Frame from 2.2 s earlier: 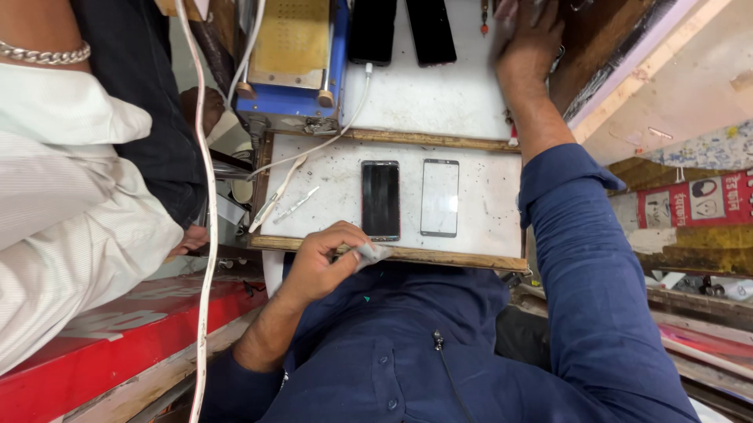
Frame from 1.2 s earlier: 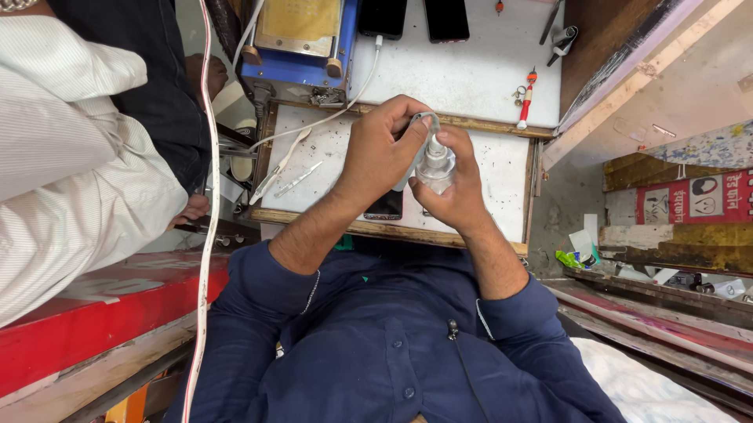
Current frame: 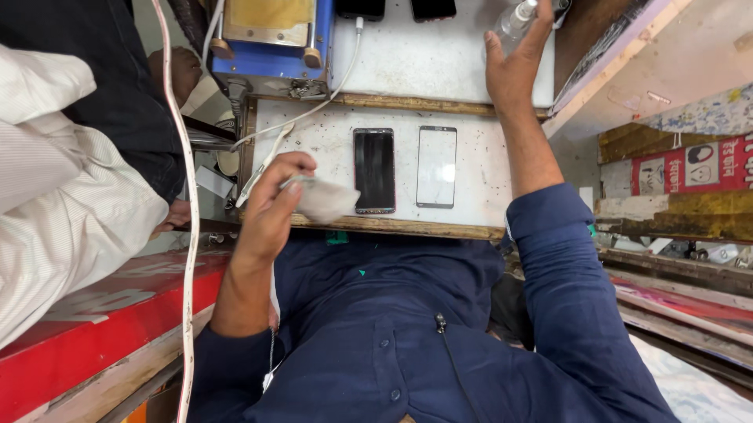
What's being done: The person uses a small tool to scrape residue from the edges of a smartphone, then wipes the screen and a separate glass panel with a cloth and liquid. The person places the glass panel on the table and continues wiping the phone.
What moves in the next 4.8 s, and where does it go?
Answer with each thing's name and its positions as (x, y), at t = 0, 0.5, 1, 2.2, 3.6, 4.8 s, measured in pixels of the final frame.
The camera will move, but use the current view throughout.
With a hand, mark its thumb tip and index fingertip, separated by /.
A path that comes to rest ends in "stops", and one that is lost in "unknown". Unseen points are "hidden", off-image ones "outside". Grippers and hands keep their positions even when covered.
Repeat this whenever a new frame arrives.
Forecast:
grey cleaning cloth: (322, 199) (327, 218) (344, 221) hidden hidden hidden
left hand: (300, 182)/(308, 180) (326, 204)/(331, 204) (341, 199)/(353, 198) (431, 162)/(435, 155) (432, 211)/(435, 205) (417, 138)/(425, 125)
right hand: (484, 23)/outside (432, 175)/(468, 121) (435, 180)/(466, 127) (468, 166)/(428, 140) (467, 168)/(436, 142) (473, 158)/(444, 131)

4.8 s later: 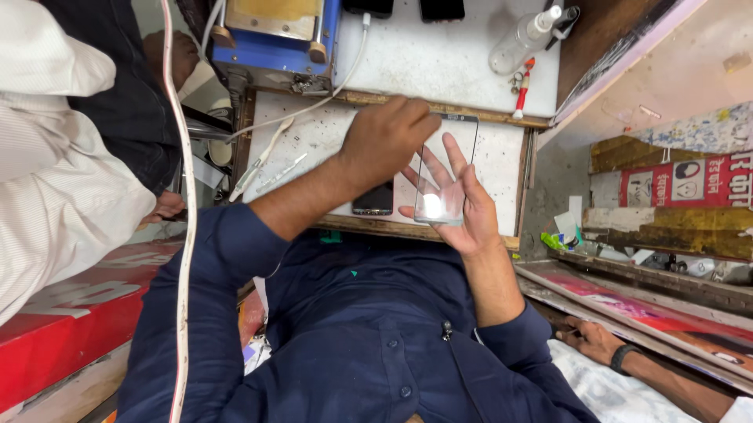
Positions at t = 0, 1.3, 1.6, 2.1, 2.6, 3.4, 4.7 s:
black-bordered glass panel: (446, 169) (446, 167) (437, 173) (434, 175) (439, 175) (450, 176) (407, 202)
left hand: (420, 143)/(429, 130) (405, 172)/(416, 165) (444, 174)/(449, 164) (446, 181)/(452, 173) (435, 166)/(440, 157) (423, 168)/(429, 164) (356, 208)/(404, 220)
right hand: (475, 166)/(447, 137) (487, 162)/(457, 130) (483, 164)/(446, 136) (480, 164)/(437, 140) (476, 163)/(438, 135) (480, 169)/(452, 134) (443, 204)/(408, 148)

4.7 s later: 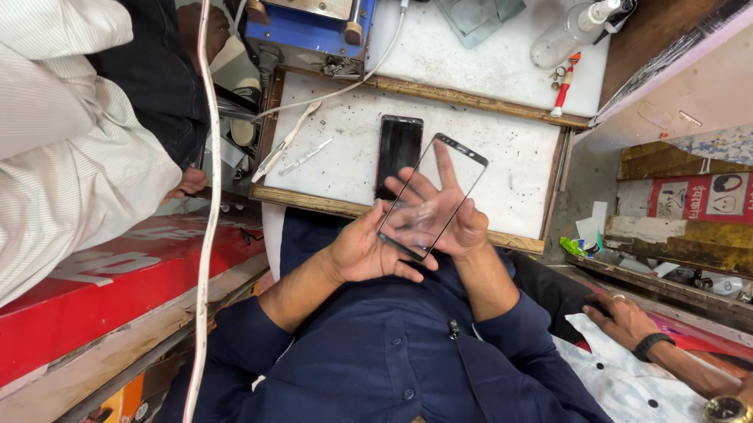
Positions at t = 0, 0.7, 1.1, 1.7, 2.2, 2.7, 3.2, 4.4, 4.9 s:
grey cleaning cloth: (476, 16) (476, 16) (476, 16) (476, 16) (476, 16) (476, 16) (468, 10) (404, 224) (408, 259)
black-bordered glass panel: (433, 196) (355, 147) (388, 131) (358, 154) (383, 117) (387, 130) stops
red-edged smartphone: (399, 154) (399, 154) (411, 164) (409, 164) (424, 179) stops
left hand: (378, 199)/(427, 215) (348, 168)/(354, 138) (388, 149)/(385, 110) (360, 182)/(349, 147) (355, 127)/(379, 129) (344, 106)/(354, 122) (342, 176)/(345, 168) (398, 195)/(397, 187) (404, 226)/(396, 227)
right hand: (473, 202)/(438, 140) (438, 180)/(453, 145) (437, 188)/(463, 159) (469, 180)/(473, 126) (487, 200)/(496, 166) (492, 64)/(498, 34) outside (415, 217)/(417, 188) (414, 215)/(400, 216)

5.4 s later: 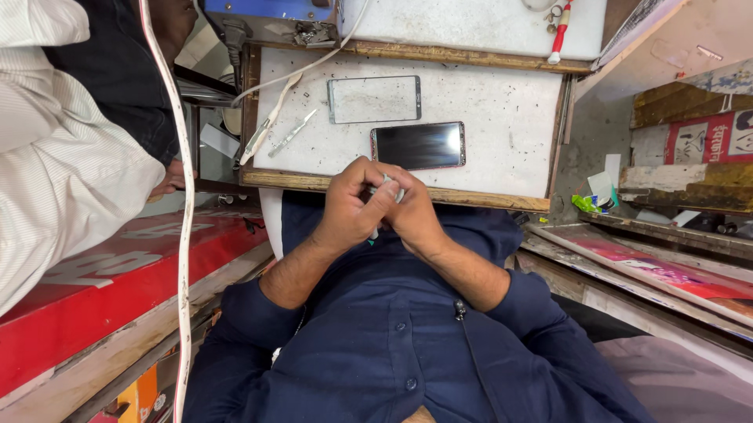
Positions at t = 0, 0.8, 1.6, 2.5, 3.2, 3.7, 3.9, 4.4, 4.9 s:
grey cleaning cloth: (388, 195) (338, 173) (351, 147) (391, 151) (404, 170) (414, 184) (351, 138) (357, 140) (388, 170)
red-edged smartphone: (418, 146) (418, 146) (382, 162) (380, 160) (374, 155) (375, 156) (380, 161) (381, 161) (378, 156)
left hand: (392, 182)/(382, 187) (358, 163)/(351, 165) (351, 152)/(349, 134) (388, 163)/(391, 154) (398, 178)/(404, 170) (403, 183)/(404, 182) (349, 145)/(347, 140) (356, 147)/(356, 141) (388, 171)/(389, 166)
right hand: (373, 192)/(369, 174) (457, 176)/(465, 124) (400, 207)/(423, 170) stops

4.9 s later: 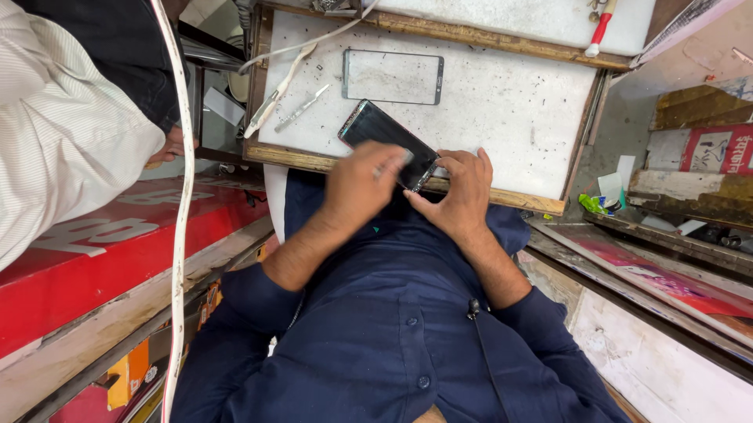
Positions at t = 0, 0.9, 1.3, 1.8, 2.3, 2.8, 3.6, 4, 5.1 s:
grey cleaning cloth: (400, 159) (390, 144) (365, 116) (372, 112) hidden hidden (408, 185) (417, 186) (445, 164)
red-edged smartphone: (389, 141) (395, 144) (392, 146) (393, 146) (397, 146) (383, 139) (402, 151) stops
left hand: (399, 159)/(400, 153) (389, 156)/(390, 146) (369, 126)/(367, 121) (373, 121)/(373, 117) (380, 126)/(383, 119) (425, 169)/(428, 163) (410, 175)/(414, 165) (428, 195)/(423, 175) (432, 164)/(434, 158)
right hand: (410, 192)/(441, 161) (411, 192)/(441, 162) (413, 191)/(442, 164) (414, 192)/(443, 164) (414, 192)/(443, 165) (419, 187)/(447, 163) (434, 174)/(428, 177) (451, 165)/(444, 166) (448, 187)/(450, 165)

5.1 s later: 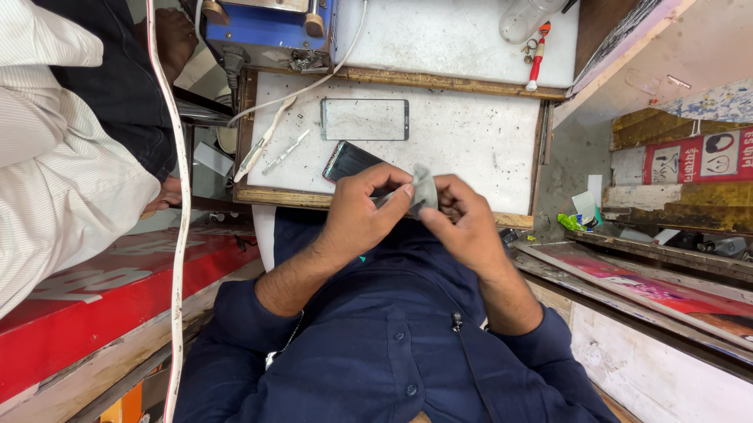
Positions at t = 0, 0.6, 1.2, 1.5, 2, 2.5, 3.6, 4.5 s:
grey cleaning cloth: (420, 190) (425, 209) (412, 96) (430, 71) outside outside outside (327, 166)
clear spray bottle: (526, 18) (526, 18) (526, 18) (532, 3) (499, 21) (506, 16) (502, 12) (516, 17)
left hand: (407, 190)/(409, 185) (419, 220)/(411, 208) (419, 107)/(416, 100) (443, 34)/(429, 44) outside outside outside (308, 157)/(310, 145)
right hand: (425, 211)/(425, 191) (428, 202)/(428, 204) (521, 32)/outside (507, 1)/outside outside outside outside (514, 18)/outside

